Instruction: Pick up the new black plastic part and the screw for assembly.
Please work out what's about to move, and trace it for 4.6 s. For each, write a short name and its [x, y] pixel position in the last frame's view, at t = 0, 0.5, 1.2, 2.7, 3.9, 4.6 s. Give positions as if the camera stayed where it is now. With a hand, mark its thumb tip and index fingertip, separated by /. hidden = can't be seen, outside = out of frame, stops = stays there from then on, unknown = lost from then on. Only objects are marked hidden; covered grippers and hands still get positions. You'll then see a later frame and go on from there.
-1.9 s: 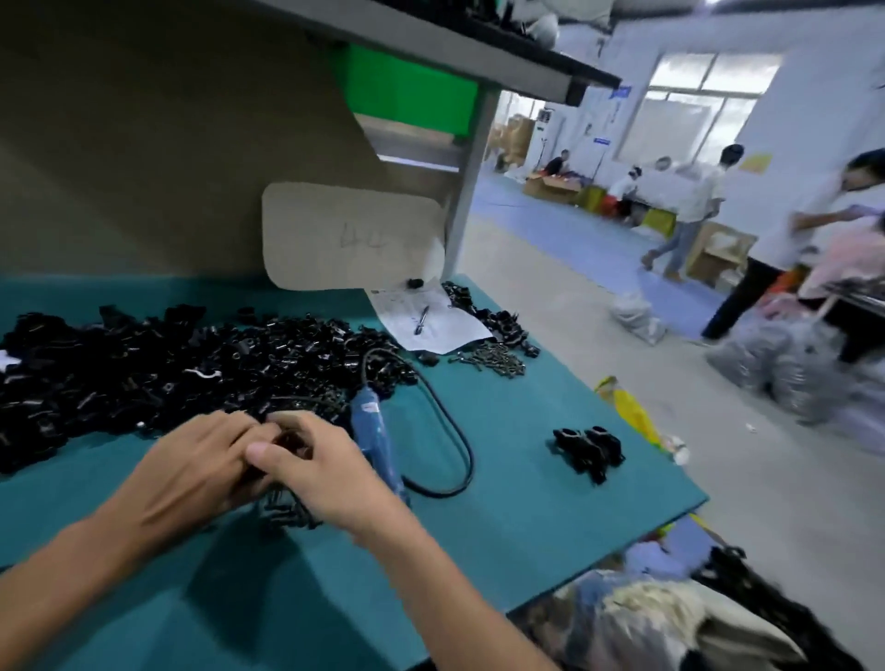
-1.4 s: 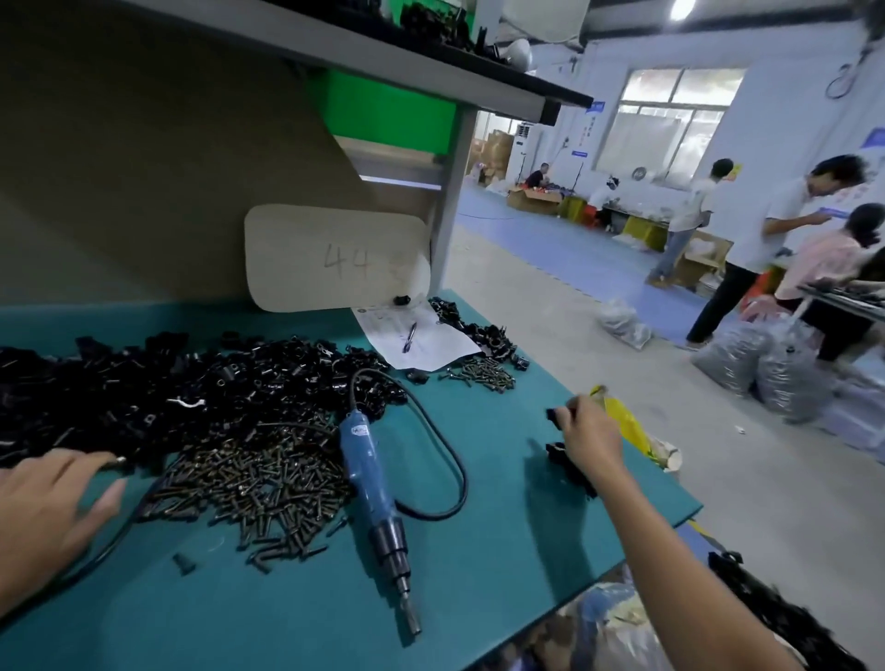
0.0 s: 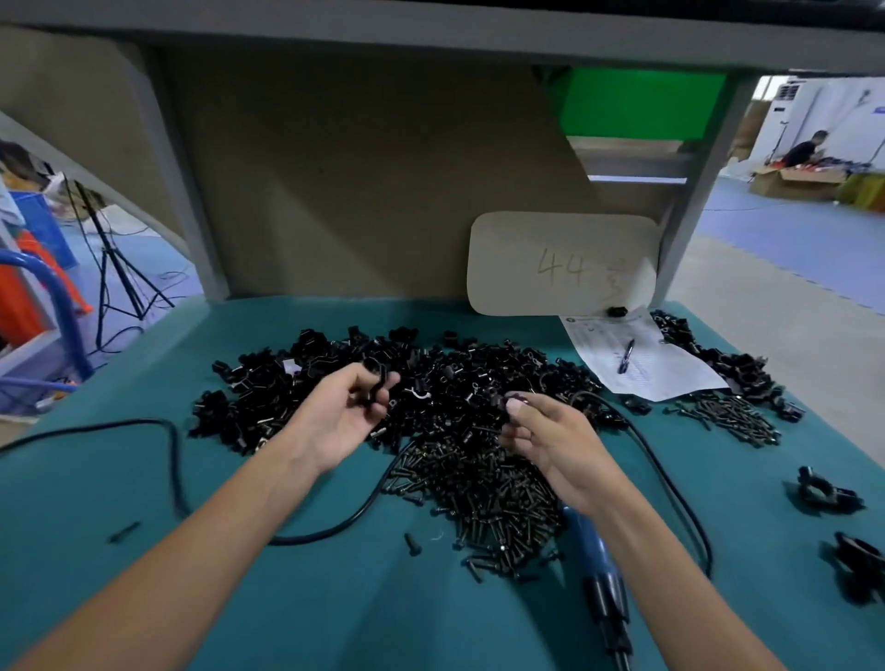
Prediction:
black plastic clamp body: [373, 386] [423, 423] [450, 434] [462, 438] [440, 416] [435, 436]
black plastic clamp half: [509, 407] [520, 445] [488, 425] [487, 424] [451, 403] [446, 422]
left hand: [378, 383]/[378, 376] [421, 404]/[450, 403] [488, 444]/[494, 410] [495, 446]/[501, 400] [457, 427]/[456, 394] [449, 447]/[451, 409]
right hand: [508, 406]/[502, 404] [535, 428]/[524, 423] [498, 433]/[478, 396] [501, 445]/[496, 430] [482, 468]/[474, 464] [493, 439]/[483, 423]

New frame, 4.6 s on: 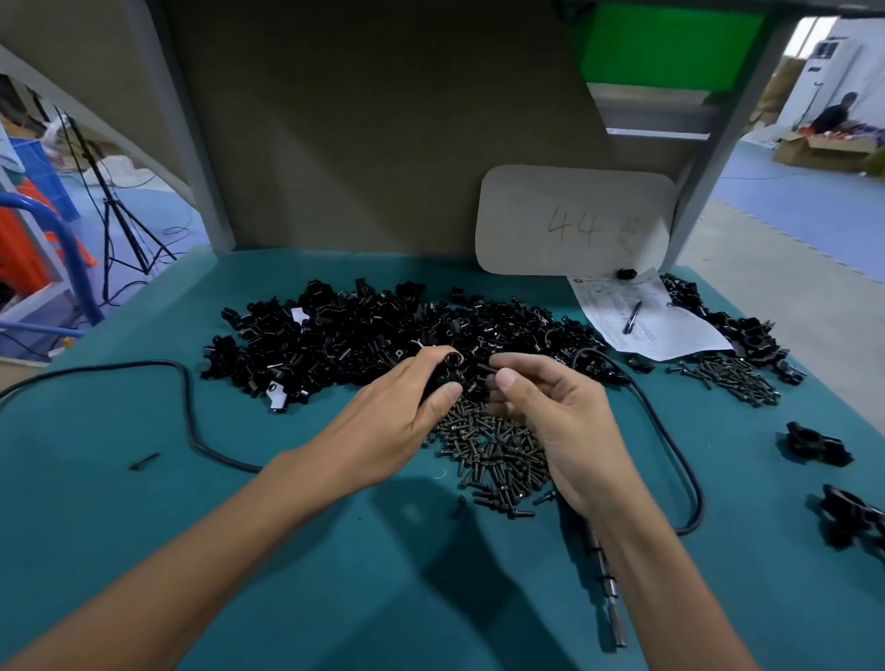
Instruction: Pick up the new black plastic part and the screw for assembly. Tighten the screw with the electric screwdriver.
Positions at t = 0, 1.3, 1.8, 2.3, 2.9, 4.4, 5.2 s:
black plastic clamp body: [442, 376] [448, 387] [449, 386] [448, 389] [450, 386] [435, 444] [440, 470]
black plastic clamp half: [454, 362] [464, 373] [464, 371] [464, 374] [467, 372] [448, 434] [446, 459]
blue electric screwdriver: [589, 533] [589, 533] [589, 533] [589, 533] [589, 533] [594, 427] [591, 418]
small dark metal screw: [485, 368] [474, 387] [475, 384] [474, 388] [478, 386] [459, 441] hidden
left hand: [456, 385]/[459, 352] [466, 395]/[470, 368] [465, 396]/[467, 368] [468, 398]/[471, 371] [468, 396]/[471, 368] [447, 449]/[445, 419] [451, 478]/[441, 480]
right hand: [499, 378]/[490, 363] [477, 379]/[475, 385] [478, 376]/[476, 403] [478, 389]/[475, 397] [486, 378]/[491, 412] [628, 399]/[604, 404] [632, 385]/[605, 382]

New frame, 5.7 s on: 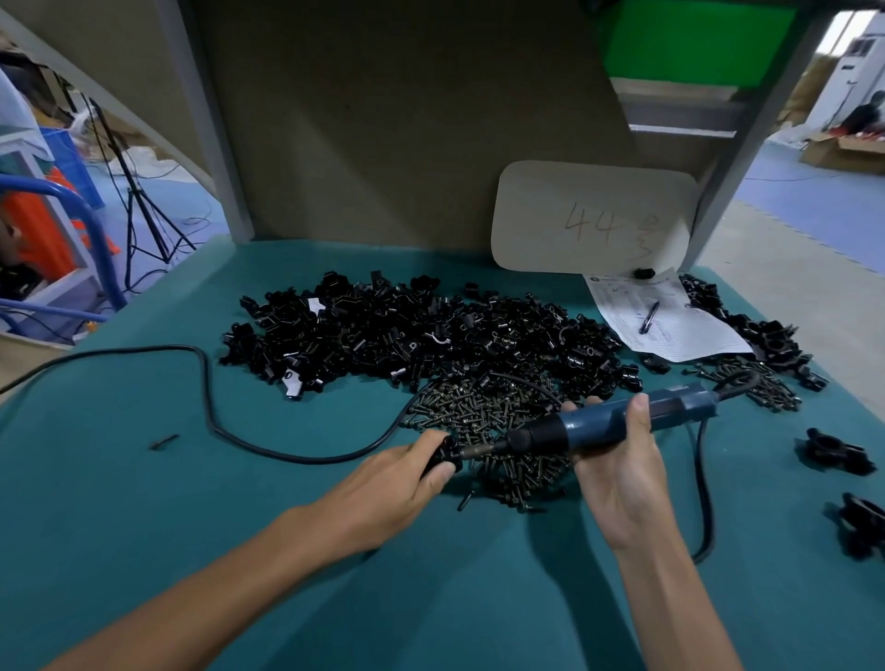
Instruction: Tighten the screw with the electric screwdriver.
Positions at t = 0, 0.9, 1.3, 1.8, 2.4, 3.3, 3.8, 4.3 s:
black plastic clamp body: [442, 457] [471, 496] [474, 507] [473, 505] [459, 468] [459, 458] [441, 447] [482, 442]
black plastic clamp half: [451, 447] hidden hidden hidden [469, 454] [470, 444] [456, 434] [498, 427]
blue electric screwdriver: [597, 425] [642, 402] [651, 410] [643, 400] [621, 414] [620, 406] [674, 421] [658, 477]
left hand: [454, 465]/[450, 460] [477, 479]/[487, 491] [481, 486]/[488, 498] [479, 482]/[494, 482] [479, 474]/[472, 468] [480, 462]/[472, 457] [464, 451]/[460, 430] [499, 448]/[495, 438]
right hand: [636, 396]/[611, 395] [639, 392]/[674, 349] [656, 396]/[682, 360] [703, 366]/[665, 348] [673, 378]/[657, 382] [635, 382]/[658, 379] [668, 382]/[702, 382] [517, 430]/[509, 421]

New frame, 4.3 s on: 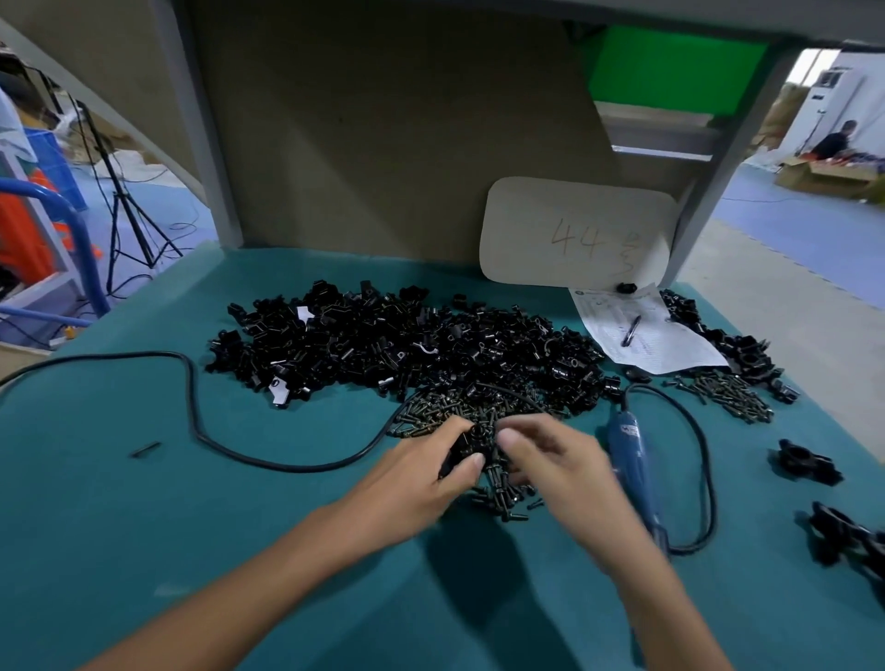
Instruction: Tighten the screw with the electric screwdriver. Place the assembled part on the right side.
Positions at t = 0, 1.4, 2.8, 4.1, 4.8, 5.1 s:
black plastic clamp body: [467, 450] [462, 328] [483, 325] [444, 365] [409, 396] [413, 402]
black plastic clamp half: [483, 436] [515, 305] [537, 301] [469, 347] [456, 372] [451, 381]
small dark metal screw: [451, 507] [451, 507] [451, 507] [451, 507] [457, 482] [475, 424]
left hand: [484, 456]/[481, 446] [504, 340]/[502, 285] [526, 333]/[536, 281] [466, 369]/[474, 334] [429, 396]/[425, 368] [432, 400]/[429, 370]
right hand: [501, 438]/[494, 429] [537, 335]/[531, 300] [562, 336]/[563, 286] [486, 373]/[477, 339] [458, 500]/[453, 493] [473, 434]/[474, 425]

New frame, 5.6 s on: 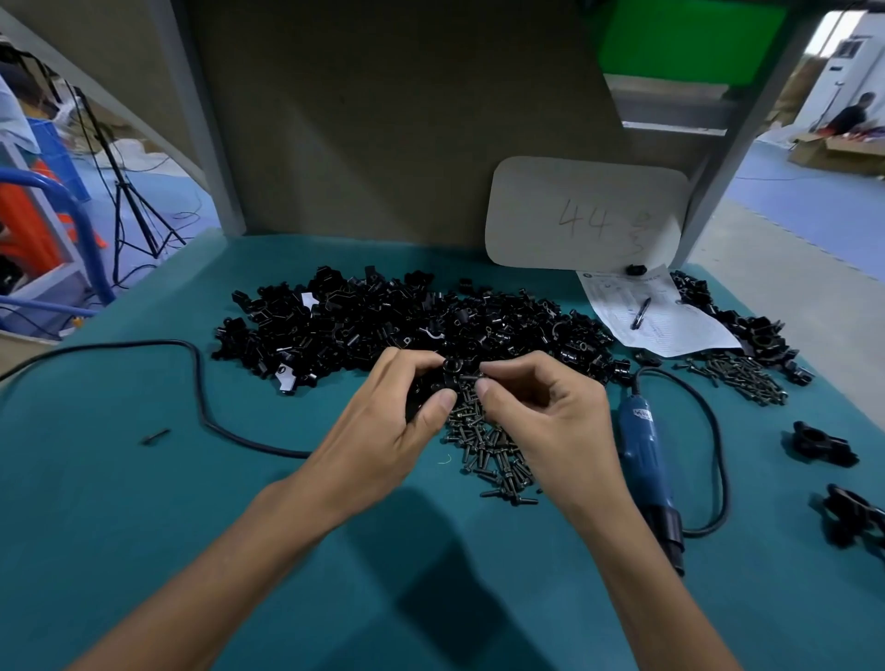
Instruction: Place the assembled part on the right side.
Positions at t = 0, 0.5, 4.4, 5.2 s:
black plastic clamp body: [430, 387] [434, 388] [442, 422] [387, 443]
black plastic clamp half: [452, 379] [457, 376] hidden [391, 414]
blue electric screwdriver: [653, 487] [653, 487] hidden [679, 366]
left hand: [451, 389]/[448, 358] [453, 390]/[450, 359] [466, 416]/[459, 397] [383, 424]/[402, 438]

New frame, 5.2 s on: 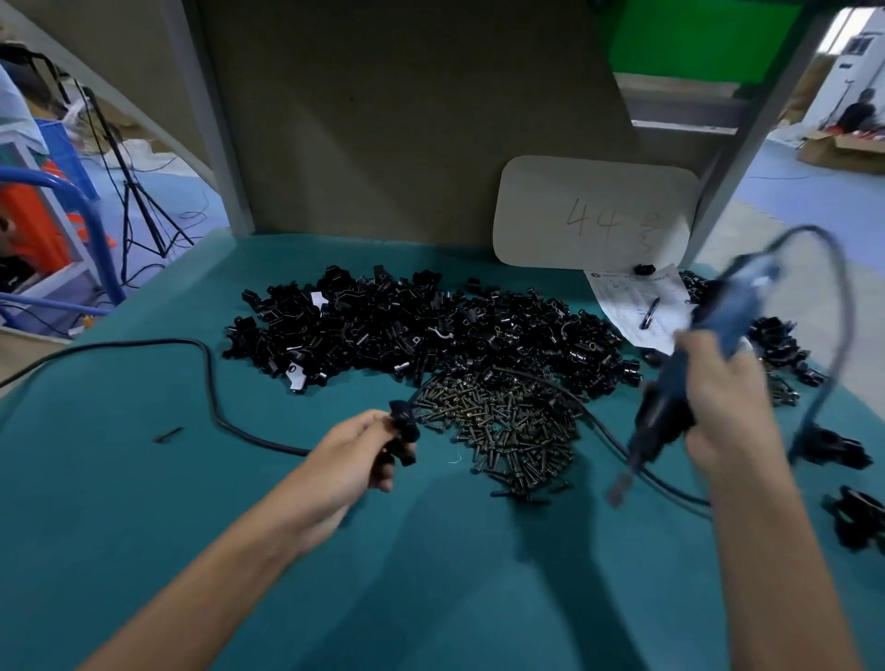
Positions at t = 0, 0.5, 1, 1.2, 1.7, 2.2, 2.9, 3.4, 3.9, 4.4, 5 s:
black plastic clamp body: [398, 443] [412, 428] [455, 449] [453, 452] [451, 434] [443, 415] [440, 407] [445, 411] [441, 413] [420, 402] [414, 412]
black plastic clamp half: [402, 414] [423, 406] [478, 426] [474, 422] [481, 422] [477, 409] [474, 400] [477, 404] [475, 405] [446, 395] [437, 404]
blue electric screwdriver: [691, 367] [640, 468] stops
left hand: [395, 423]/[414, 437] [452, 444]/[433, 413] [498, 486]/[475, 437] [504, 505]/[486, 407] [508, 476]/[498, 399] [497, 435]/[487, 392] [495, 420]/[487, 383] [499, 422]/[487, 384] [487, 417]/[485, 388] [458, 403]/[458, 380] [449, 418]/[445, 394]
right hand: [669, 333]/[682, 337] [588, 435]/[624, 407] [479, 413]/[465, 421] [479, 421]/[471, 417] [489, 426]/[482, 405] [493, 422]/[485, 384] [492, 422]/[500, 385] [494, 425]/[500, 390] [492, 436]/[498, 398] [510, 482]/[505, 451] [480, 473]/[480, 466]

